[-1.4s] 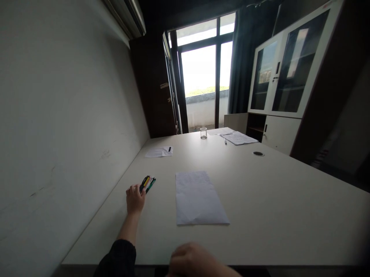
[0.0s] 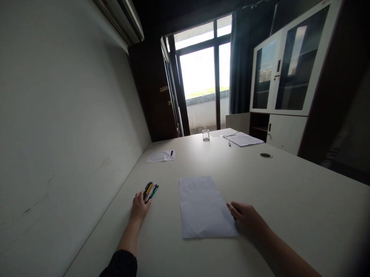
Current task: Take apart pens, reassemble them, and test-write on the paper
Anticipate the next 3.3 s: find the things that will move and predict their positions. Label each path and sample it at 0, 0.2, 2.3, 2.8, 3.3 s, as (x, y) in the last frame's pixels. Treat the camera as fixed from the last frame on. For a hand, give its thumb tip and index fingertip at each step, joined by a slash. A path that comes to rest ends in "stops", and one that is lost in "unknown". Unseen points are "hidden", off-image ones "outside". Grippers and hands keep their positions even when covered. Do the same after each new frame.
left hand: (148, 199)/(146, 191) (149, 199)/(146, 191) (151, 200)/(148, 192) (151, 200)/(149, 193) (154, 201)/(156, 197)

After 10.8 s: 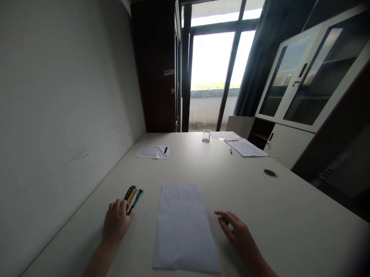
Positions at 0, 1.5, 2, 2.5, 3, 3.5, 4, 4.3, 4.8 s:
white pen barrel: (134, 199) (154, 204) (176, 213) (176, 212) (174, 212) stops
left hand: (131, 208)/(129, 207) (152, 213)/(154, 199) (173, 216)/(178, 214) (170, 215)/(172, 212) (169, 215)/(170, 213) stops
right hand: (220, 219)/(215, 215) (211, 222)/(204, 219) (181, 213)/(182, 219) (183, 210)/(185, 221) (182, 213)/(181, 212) (182, 213)/(181, 215) (181, 214)/(180, 214) (180, 214)/(180, 211) (181, 214)/(180, 210)

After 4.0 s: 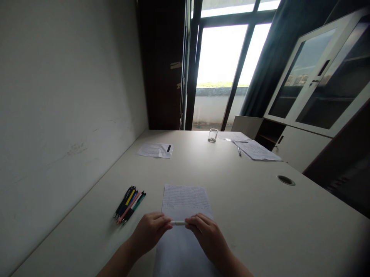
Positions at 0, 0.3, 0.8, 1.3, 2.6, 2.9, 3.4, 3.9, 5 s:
white pen barrel: (176, 222) (176, 220) (176, 221) (176, 221) (177, 222) (176, 221) (175, 221) (172, 219) (169, 215)
left hand: (172, 224)/(173, 223) (171, 223)/(173, 221) (172, 224)/(173, 222) (172, 225)/(174, 223) (172, 226)/(174, 223) (172, 225)/(174, 222) (172, 225)/(174, 222) (170, 222)/(175, 216) (166, 219)/(174, 214)
right hand: (186, 225)/(185, 224) (186, 224)/(185, 220) (186, 224)/(186, 219) (186, 225)/(185, 221) (188, 224)/(187, 224) (187, 226)/(186, 219) (187, 225)/(185, 219) (190, 221)/(187, 219) (196, 216)/(193, 212)

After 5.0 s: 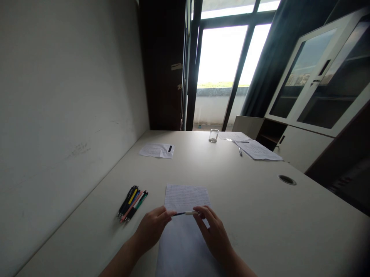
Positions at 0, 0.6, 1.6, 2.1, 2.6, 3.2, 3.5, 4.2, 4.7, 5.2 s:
white pen barrel: (172, 215) (163, 207) (163, 206) (169, 214) (171, 217) (169, 214) (168, 210) (164, 212) (166, 216) (178, 233)
white pen grip section: (191, 213) (193, 215) (173, 229) (172, 232) stops
pen ink refill: (180, 214) (171, 205) (170, 204) (177, 213) (180, 218) (189, 212) (195, 207) (184, 227) (181, 235) (181, 235)
left hand: (168, 218)/(177, 214) (163, 211)/(170, 204) (162, 210)/(169, 203) (166, 218)/(175, 213) (168, 222)/(177, 217) (167, 218)/(174, 215) (164, 216)/(172, 212) (165, 215)/(169, 211) (166, 218)/(165, 215) (179, 241)/(174, 233)
right hand: (198, 215)/(194, 211) (197, 218)/(195, 216) (177, 240)/(176, 239) (186, 220)/(183, 217) (187, 219)/(187, 219) (201, 211)/(199, 210) (207, 209)/(206, 208) (190, 242)/(187, 245) (188, 243)/(187, 248) (186, 240)/(183, 233)

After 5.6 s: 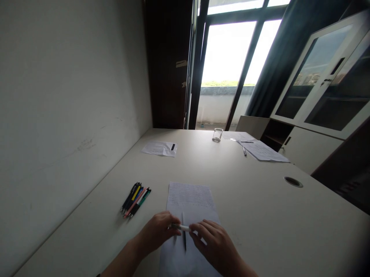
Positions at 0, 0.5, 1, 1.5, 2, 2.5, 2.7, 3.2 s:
white pen barrel: (183, 228) (185, 220) (186, 220) (186, 220) (186, 222) (188, 223) (196, 221) (196, 231)
left hand: (180, 235)/(179, 226) (173, 218)/(176, 216) (172, 216)/(174, 216) (172, 216)/(174, 216) (173, 217)/(175, 218) (172, 215)/(174, 215) (169, 215)/(173, 209) (168, 219)/(172, 207)
right hand: (194, 232)/(190, 232) (199, 226)/(196, 225) (199, 227)/(196, 225) (199, 226)/(196, 224) (197, 229)/(194, 226) (200, 230)/(196, 227) (205, 230)/(202, 229) (203, 248)/(203, 254)

